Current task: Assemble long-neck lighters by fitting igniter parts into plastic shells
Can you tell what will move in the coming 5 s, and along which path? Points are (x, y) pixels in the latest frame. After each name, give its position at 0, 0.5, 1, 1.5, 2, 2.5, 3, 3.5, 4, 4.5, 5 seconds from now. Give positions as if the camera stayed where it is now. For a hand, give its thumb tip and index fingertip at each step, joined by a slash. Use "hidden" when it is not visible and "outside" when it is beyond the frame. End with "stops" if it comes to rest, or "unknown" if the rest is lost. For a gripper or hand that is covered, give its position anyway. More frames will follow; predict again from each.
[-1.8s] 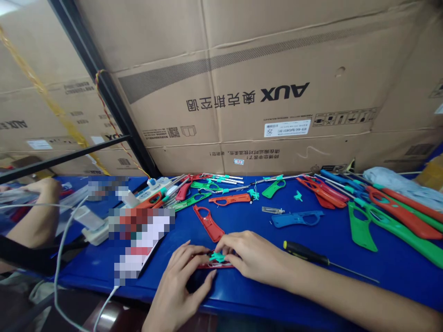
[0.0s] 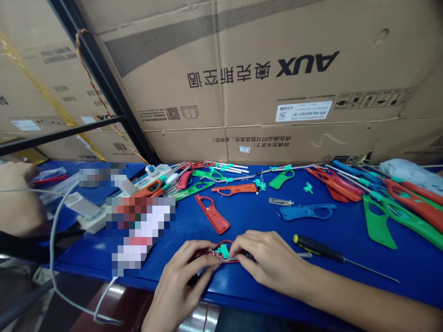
red lighter shell with teal igniter and metal neck: (221, 253) (220, 253) (220, 254) (221, 255) (220, 255) (220, 256) (222, 255) (221, 255) (220, 255) (220, 255) (232, 251)
left hand: (212, 266)/(224, 262) (212, 267)/(226, 262) (213, 266)/(223, 263) (216, 267)/(224, 252) (216, 266)/(220, 254) (216, 267)/(220, 255) (215, 267)/(223, 259) (212, 269)/(221, 267) (215, 267)/(219, 260) (214, 267)/(226, 255) (224, 259)/(235, 244)
right hand: (238, 256)/(231, 260) (240, 256)/(233, 263) (241, 257)/(233, 264) (234, 258)/(226, 257) (238, 256)/(226, 257) (237, 258)/(222, 260) (238, 258)/(221, 259) (240, 260)/(228, 265) (238, 262)/(225, 263) (241, 273)/(226, 263) (259, 230)/(244, 233)

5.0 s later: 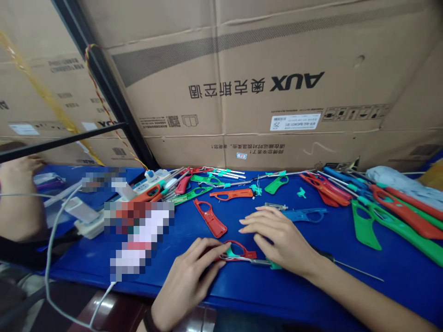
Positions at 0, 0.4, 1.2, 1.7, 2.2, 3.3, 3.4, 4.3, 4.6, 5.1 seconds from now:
red lighter shell with teal igniter and metal neck: (230, 254) (233, 248) (232, 241) (231, 241) (232, 241) (229, 240) (229, 240) (237, 237) (227, 238) (216, 240)
small clear gas tank: (276, 207) (276, 207) (276, 207) (276, 207) (276, 207) (276, 207) (276, 207) (276, 203) (251, 198) (193, 239)
left hand: (222, 262)/(233, 247) (227, 257)/(238, 254) (220, 249)/(233, 248) (220, 249)/(233, 247) (220, 248)/(234, 244) (208, 189)/(206, 191) (212, 186)/(211, 188) (272, 205)/(270, 200) (248, 199)/(244, 199) (187, 251)/(190, 240)
right hand: (255, 232)/(241, 236) (254, 260)/(251, 252) (269, 246)/(267, 249) (263, 246)/(263, 251) (264, 249)/(256, 253) (266, 237)/(255, 242) (265, 237)/(255, 242) (259, 255)/(253, 256) (260, 246)/(252, 248) (225, 244)/(224, 240)

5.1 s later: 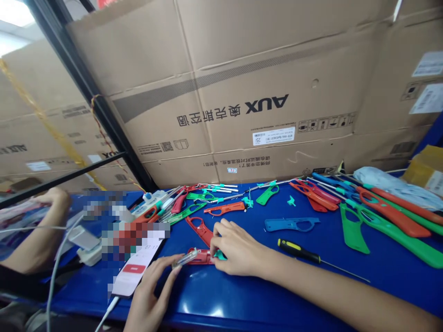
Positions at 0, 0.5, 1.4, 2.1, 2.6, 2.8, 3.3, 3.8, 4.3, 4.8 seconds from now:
small clear gas tank: (186, 258) (192, 262) (194, 266) (196, 266) (197, 269) (197, 269) (194, 257) (195, 257) (199, 259) (201, 256)
left hand: (179, 271)/(183, 259) (185, 274)/(189, 260) (187, 275)/(192, 261) (188, 276)/(193, 261) (188, 278)/(193, 266) (188, 278)/(193, 265) (186, 261)/(192, 252) (187, 260)/(194, 256) (191, 267)/(203, 262) (199, 280)/(210, 259)
right hand: (214, 261)/(214, 257) (217, 262)/(216, 261) (216, 263)/(216, 264) (211, 260)/(213, 261) (210, 262)/(213, 262) (210, 263)/(213, 263) (214, 254)/(208, 255) (212, 255)/(206, 255) (213, 255)/(207, 256) (216, 243)/(210, 248)

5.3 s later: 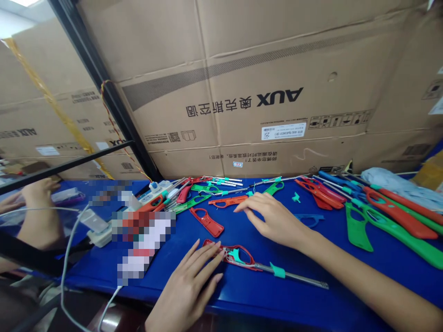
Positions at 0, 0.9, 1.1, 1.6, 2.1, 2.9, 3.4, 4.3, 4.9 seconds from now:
red lighter shell with teal igniter and metal neck: (232, 256) (232, 252) (232, 253) (228, 258) (240, 259) (242, 260) (241, 262) (230, 254) (230, 253)
red plastic cover half: (208, 222) (208, 222) (208, 222) (210, 224) (232, 241) (234, 250) (237, 258) (225, 251) (224, 250)
small clear gas tank: (210, 247) (218, 253) (217, 253) (211, 262) hidden hidden hidden hidden hidden
left hand: (219, 279)/(231, 252) (243, 294)/(250, 255) (245, 298)/(251, 257) (200, 222)/(212, 218) (236, 242)/(247, 242) (228, 262)/(238, 243) (233, 272)/(240, 250) (215, 266)/(222, 244) (214, 260)/(222, 241)
right hand: (247, 211)/(236, 214) (268, 263)/(260, 268) (266, 264)/(263, 270) (265, 264)/(263, 267) (255, 220)/(247, 207) (258, 255)/(253, 249) (254, 269)/(243, 244) (253, 258)/(243, 254) (251, 258)/(245, 257)

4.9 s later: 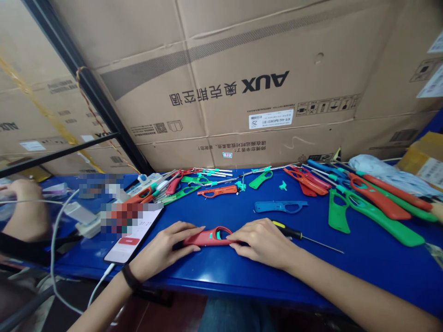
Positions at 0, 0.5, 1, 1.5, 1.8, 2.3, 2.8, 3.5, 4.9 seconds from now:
red lighter shell with teal igniter and metal neck: (213, 240) (211, 241) (211, 243) (213, 241) (213, 240) (214, 238) (212, 237) (213, 233) (209, 231)
left hand: (197, 247)/(206, 229) (197, 248)/(205, 231) (196, 248)/(204, 232) (196, 246)/(207, 231) (198, 247)/(208, 231) (201, 245)/(208, 230) (202, 246)/(210, 231) (205, 245)/(209, 230) (200, 237)/(207, 226)
right hand: (233, 243)/(228, 243) (231, 244)/(226, 243) (231, 250)/(225, 248) (232, 248)/(226, 247) (233, 245)/(227, 244) (234, 240)/(231, 239) (234, 236)/(231, 236) (234, 233)/(232, 231) (228, 231)/(221, 229)

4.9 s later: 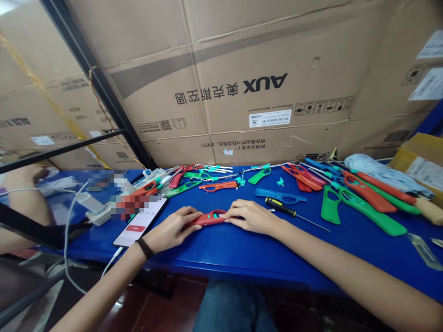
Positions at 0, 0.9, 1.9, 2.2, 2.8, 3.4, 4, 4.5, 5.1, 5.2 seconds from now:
red plastic cover half: (207, 219) (213, 218) (213, 209) (214, 209) (214, 210) (213, 215) (204, 218) (204, 218) (207, 215) (207, 216)
left hand: (201, 225)/(208, 216) (217, 224)/(217, 208) (212, 213)/(214, 201) (213, 215)/(215, 202) (213, 215)/(215, 203) (215, 221)/(218, 206) (194, 228)/(197, 215) (194, 226)/(197, 216) stops
right hand: (227, 220)/(221, 218) (225, 220)/(223, 217) (226, 221)/(223, 220) (225, 221)/(221, 221) (225, 221)/(220, 220) (229, 214)/(221, 206) (226, 218)/(221, 216) (226, 218)/(221, 216) (240, 213)/(235, 209) (240, 212)/(235, 212)

